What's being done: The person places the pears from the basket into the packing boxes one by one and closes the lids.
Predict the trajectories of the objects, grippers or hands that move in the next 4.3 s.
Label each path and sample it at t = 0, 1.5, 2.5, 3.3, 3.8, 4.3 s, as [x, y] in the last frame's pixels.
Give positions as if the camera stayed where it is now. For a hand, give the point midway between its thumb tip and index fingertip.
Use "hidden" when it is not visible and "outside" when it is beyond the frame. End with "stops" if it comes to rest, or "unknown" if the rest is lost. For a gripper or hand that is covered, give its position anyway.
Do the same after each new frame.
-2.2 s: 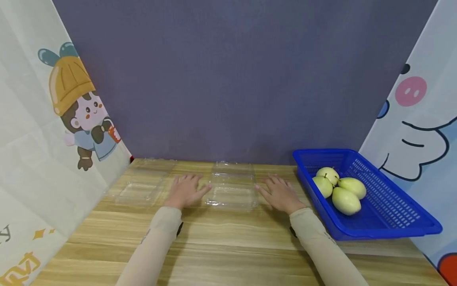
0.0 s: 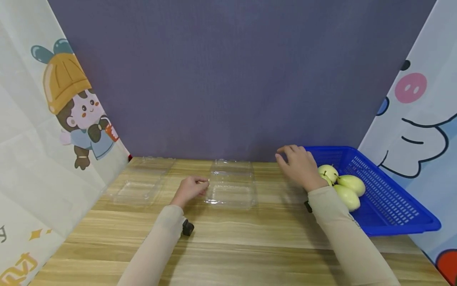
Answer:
right hand: [280, 155] [315, 161] [323, 181] [325, 185] [325, 186] [327, 183]

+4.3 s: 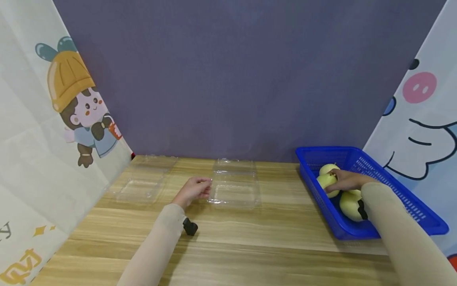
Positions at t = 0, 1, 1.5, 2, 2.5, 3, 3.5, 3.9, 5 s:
pale yellow pear: [328, 186] [328, 176] [329, 173] [328, 168] [327, 162] [323, 158] [315, 156] [307, 157] [276, 164]
right hand: [332, 184] [331, 174] [332, 171] [330, 166] [329, 159] [325, 153] [315, 152] [308, 153] [275, 162]

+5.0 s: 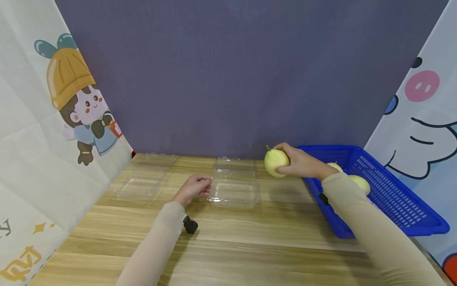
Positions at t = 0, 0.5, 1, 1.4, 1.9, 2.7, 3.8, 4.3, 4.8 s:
pale yellow pear: [277, 163] [265, 168] [253, 172] [247, 173] [240, 179] [229, 183] [223, 187] stops
right hand: [275, 161] [265, 167] [253, 169] [247, 171] [240, 176] [229, 180] [223, 185] [223, 183] [224, 181]

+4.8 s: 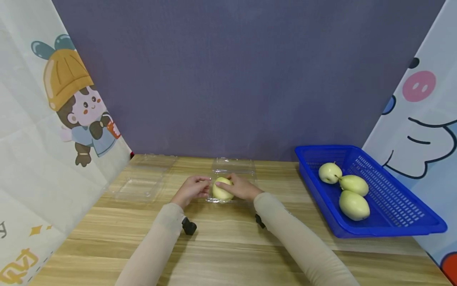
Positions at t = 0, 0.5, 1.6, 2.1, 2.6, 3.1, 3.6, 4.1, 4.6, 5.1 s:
right hand: [223, 182] [226, 181] [227, 182] [226, 182] [228, 179] [235, 174] [249, 168] [267, 162] [286, 157] [307, 159]

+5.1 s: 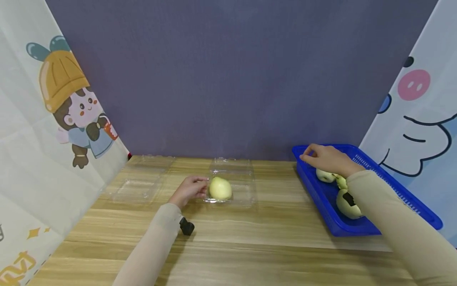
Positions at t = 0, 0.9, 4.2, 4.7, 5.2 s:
pale yellow pear: [350, 203] [350, 203] [349, 201] [348, 196] [349, 191]
right hand: [304, 158] [336, 180] [350, 200] [350, 195] [348, 189]

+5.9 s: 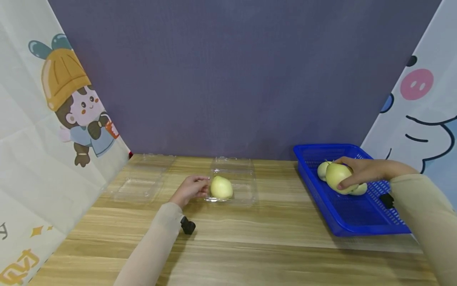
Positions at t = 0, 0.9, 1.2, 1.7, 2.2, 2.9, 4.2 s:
pale yellow pear: [341, 178] [317, 171] [308, 169] [290, 169] [276, 169] [262, 169] [246, 175]
right hand: [339, 177] [314, 169] [306, 167] [290, 168] [276, 169] [261, 169] [245, 175]

